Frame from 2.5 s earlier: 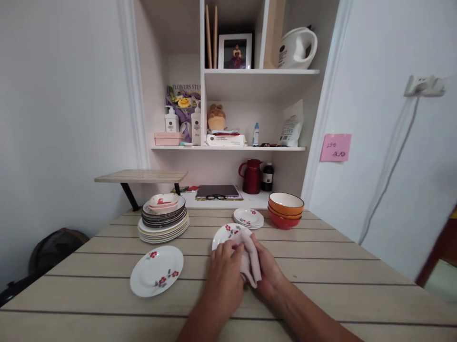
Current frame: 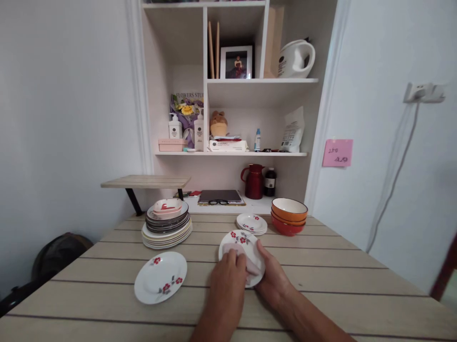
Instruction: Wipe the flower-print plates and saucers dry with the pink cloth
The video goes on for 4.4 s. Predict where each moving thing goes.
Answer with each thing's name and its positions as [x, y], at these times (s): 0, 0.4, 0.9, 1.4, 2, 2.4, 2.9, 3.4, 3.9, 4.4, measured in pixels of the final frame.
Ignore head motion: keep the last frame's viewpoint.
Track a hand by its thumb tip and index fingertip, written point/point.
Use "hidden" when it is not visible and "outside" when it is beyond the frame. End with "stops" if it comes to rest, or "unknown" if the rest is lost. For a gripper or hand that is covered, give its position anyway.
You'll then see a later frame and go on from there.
white flower-print saucer: [242, 258] [234, 265] [239, 258] [235, 265] [236, 259] [233, 268] [234, 264] [234, 265] [236, 265] [236, 268]
pink cloth: [244, 257] [246, 260] [252, 267] [233, 255] [252, 265] [222, 249] [242, 256] [237, 252] [224, 252] [235, 253]
left hand: [239, 273]/[244, 262] [243, 268]/[246, 256] [251, 280]/[254, 268] [230, 260]/[230, 245] [255, 284]/[260, 270] [219, 251]/[219, 241] [243, 271]/[250, 257] [236, 265]/[238, 250] [222, 254]/[220, 244] [232, 256]/[232, 244]
right hand: [252, 241]/[240, 245] [245, 244]/[235, 253] [251, 242]/[240, 252] [245, 244]/[233, 247] [248, 244]/[242, 260] [242, 246]/[231, 249] [245, 244]/[235, 253] [245, 244]/[234, 249] stops

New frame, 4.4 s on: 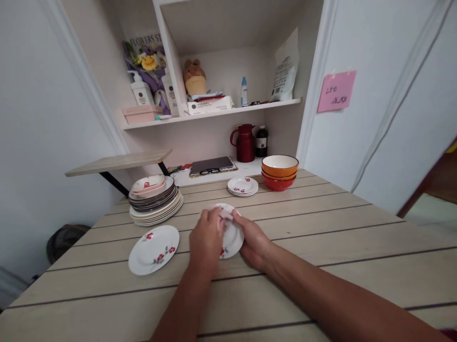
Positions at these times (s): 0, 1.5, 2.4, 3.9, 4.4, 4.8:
pink cloth: [222, 218] [231, 223] [231, 226] [232, 224] [214, 218] [227, 219]
left hand: [220, 221]/[219, 210] [236, 231]/[235, 220] [237, 232]/[239, 221] [234, 233]/[235, 223] [211, 223]/[209, 216] [227, 225]/[229, 214]

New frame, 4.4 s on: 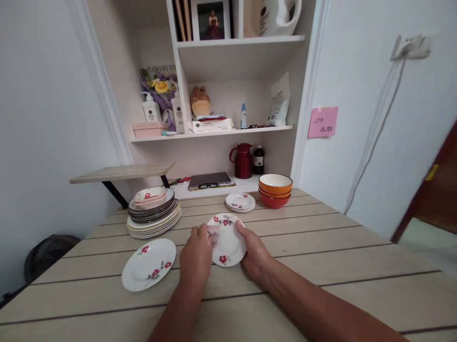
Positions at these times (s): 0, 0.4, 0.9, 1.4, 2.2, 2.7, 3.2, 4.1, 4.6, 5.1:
pink cloth: [213, 233] [226, 234] [228, 242] [211, 233] [219, 235] [227, 233] [236, 242] [236, 242] [225, 239] [226, 232]
left hand: [210, 237]/[208, 231] [226, 241]/[228, 229] [227, 247]/[229, 243] [209, 237]/[207, 231] [216, 241]/[216, 233] [223, 240]/[223, 228] [234, 250]/[235, 243] [238, 252]/[240, 241] [222, 245]/[223, 240] [224, 239]/[224, 228]

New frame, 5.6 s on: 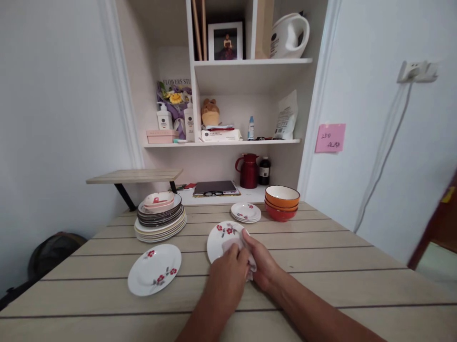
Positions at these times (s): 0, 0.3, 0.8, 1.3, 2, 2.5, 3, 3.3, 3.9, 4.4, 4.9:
white flower-print saucer: [229, 247] [229, 251] [227, 250] [231, 246] [230, 249] [228, 249] [226, 257] [228, 254] [231, 248] [228, 248] [235, 243]
pink cloth: [243, 252] [227, 240] [242, 254] [236, 251] [221, 243] [241, 252] [206, 238] [222, 238] [213, 241] [243, 253] [221, 244]
left hand: [245, 266]/[247, 258] [224, 247]/[224, 235] [242, 260]/[243, 249] [235, 259]/[234, 252] [218, 248]/[215, 240] [240, 259]/[240, 248] [205, 238]/[200, 237] [218, 247]/[219, 233] [211, 244]/[207, 242] [245, 264]/[246, 253] [221, 251]/[217, 247]
right hand: [241, 230]/[231, 241] [238, 231]/[227, 235] [238, 231]/[229, 240] [243, 229]/[229, 235] [240, 231]/[230, 232] [239, 232]/[230, 239] [234, 235]/[223, 237] [236, 234]/[227, 235] [241, 231]/[231, 233] [239, 231]/[233, 239] [247, 228]/[236, 230]

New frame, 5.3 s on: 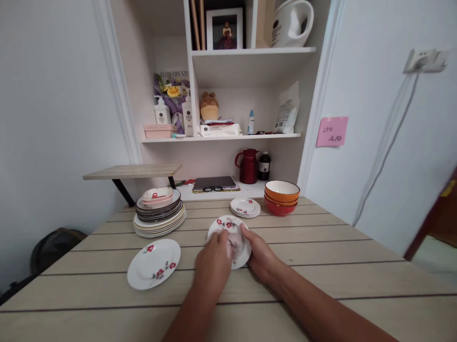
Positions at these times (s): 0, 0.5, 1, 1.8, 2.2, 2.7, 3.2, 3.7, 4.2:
pink cloth: [231, 242] [232, 247] [218, 237] [227, 244] [227, 242] [233, 241] [223, 237] [224, 241] [206, 238]
left hand: [228, 248]/[228, 236] [231, 252]/[229, 247] [216, 242]/[213, 233] [225, 247]/[223, 234] [224, 248]/[222, 243] [225, 248]/[227, 227] [217, 245]/[218, 226] [221, 247]/[221, 233] [209, 234]/[205, 227]
right hand: [239, 224]/[230, 229] [242, 223]/[232, 226] [239, 224]/[230, 226] [240, 224]/[230, 226] [241, 224]/[233, 225] [239, 223]/[228, 227] [237, 226]/[227, 228] [237, 227]/[232, 226] [241, 225]/[238, 224]

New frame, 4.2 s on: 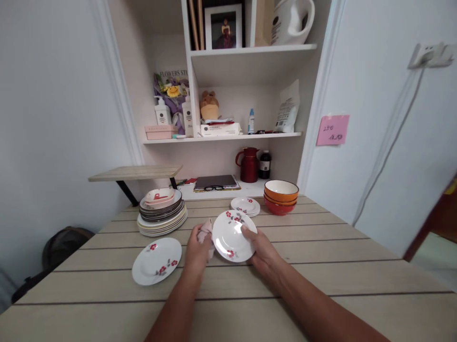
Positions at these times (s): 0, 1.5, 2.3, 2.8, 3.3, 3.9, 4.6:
white flower-print saucer: [234, 236] [230, 253] [235, 231] [232, 223] [228, 223] [227, 222] [229, 227]
pink cloth: [206, 237] [221, 239] [222, 233] [223, 229] [223, 231] stops
left hand: [209, 234]/[205, 227] [209, 233]/[208, 216] [225, 221]/[223, 218] [223, 211]/[225, 210] [219, 214]/[223, 214] [219, 217]/[218, 215] [230, 226]/[226, 225]
right hand: [240, 225]/[237, 223] [230, 236]/[225, 235] [233, 219]/[229, 216] [231, 208]/[229, 208] [233, 212]/[227, 213] [233, 218]/[225, 209] [232, 219]/[235, 228]

